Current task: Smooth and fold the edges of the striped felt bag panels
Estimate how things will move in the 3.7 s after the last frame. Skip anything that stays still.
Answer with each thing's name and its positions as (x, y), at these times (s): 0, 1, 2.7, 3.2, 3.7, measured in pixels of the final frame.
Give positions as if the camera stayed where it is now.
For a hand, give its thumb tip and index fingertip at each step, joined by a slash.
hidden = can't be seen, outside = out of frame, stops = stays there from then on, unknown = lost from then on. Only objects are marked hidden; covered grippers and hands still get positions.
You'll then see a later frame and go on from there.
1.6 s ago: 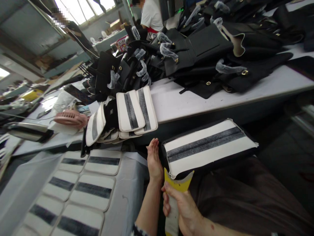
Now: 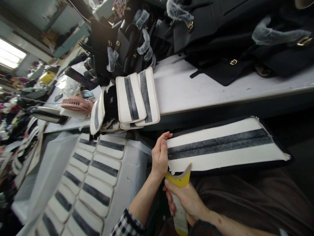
yellow scraper with white handle: (179, 193) (188, 196) (199, 86) stops
black bag with white striped felt base: (223, 146) (239, 147) hidden (212, 157) (211, 151)
left hand: (163, 141)/(168, 134) (180, 143)/(177, 135) unknown
right hand: (165, 179)/(165, 190) (178, 186)/(176, 200) (249, 97)/(238, 102) (259, 122)/(241, 119) (253, 122)/(237, 118)

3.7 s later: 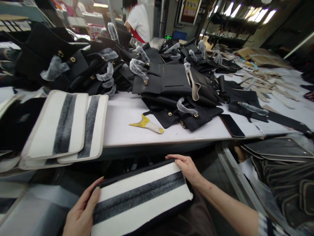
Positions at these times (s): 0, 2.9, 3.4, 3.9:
right hand: (175, 162)/(168, 157) outside unknown

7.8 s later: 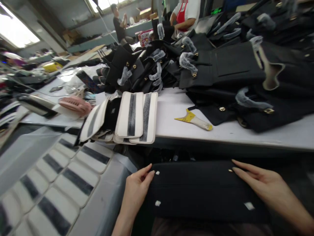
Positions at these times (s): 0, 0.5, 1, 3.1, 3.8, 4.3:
black base panel with metal studs: (204, 190) (187, 188) (191, 194) (192, 195) (196, 190) (203, 193)

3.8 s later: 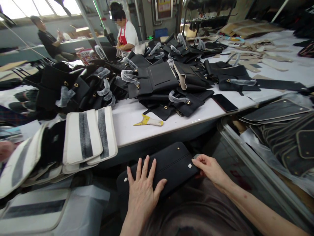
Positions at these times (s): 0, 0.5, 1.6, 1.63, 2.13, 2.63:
left hand: (162, 179)/(156, 160) (159, 177)/(154, 160) (122, 177)/(121, 173) (121, 177)/(121, 173) (118, 176)/(117, 176) (137, 194)/(130, 176)
right hand: (192, 159)/(197, 165) (178, 174)/(176, 157) (176, 149)/(178, 141) (176, 149)/(179, 141) (176, 147)/(178, 139) (165, 180)/(158, 161)

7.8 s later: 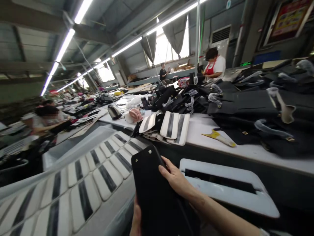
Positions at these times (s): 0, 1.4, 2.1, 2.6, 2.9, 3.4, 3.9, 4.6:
black bag with white striped felt base: (189, 216) (155, 171) (172, 161) (172, 159) (173, 162) (177, 171) (179, 169) (184, 177)
black base panel with metal studs: (157, 197) (178, 200) (177, 196) (173, 199) (173, 205) (176, 214) (178, 215) (184, 228)
right hand: (159, 167)/(157, 158) (185, 173)/(185, 174) (176, 166)/(172, 155) (176, 170)/(173, 174) (174, 175)/(173, 182) (181, 191)/(186, 205) (181, 186)/(173, 183) (197, 220)/(181, 210)

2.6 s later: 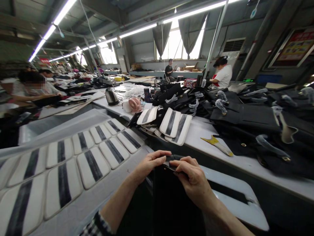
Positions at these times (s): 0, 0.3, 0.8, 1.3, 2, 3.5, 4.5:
black bag with white striped felt base: (176, 159) (176, 162) (178, 173) (181, 170) (185, 180) (168, 159) (157, 166)
black base panel with metal studs: (173, 203) (173, 210) (176, 222) (178, 223) outside (178, 215) (179, 200)
left hand: (166, 157)/(170, 154) (170, 163)/(174, 156) (171, 167)/(175, 159) (175, 174)/(175, 158) (178, 175)/(178, 160) (159, 154)/(173, 150) (168, 174)/(166, 162)
right hand: (178, 171)/(175, 175) (176, 177)/(174, 184) (184, 197)/(188, 213) (182, 190)/(174, 186) (198, 232)/(179, 217) (179, 166)/(174, 166) (175, 160)/(173, 160)

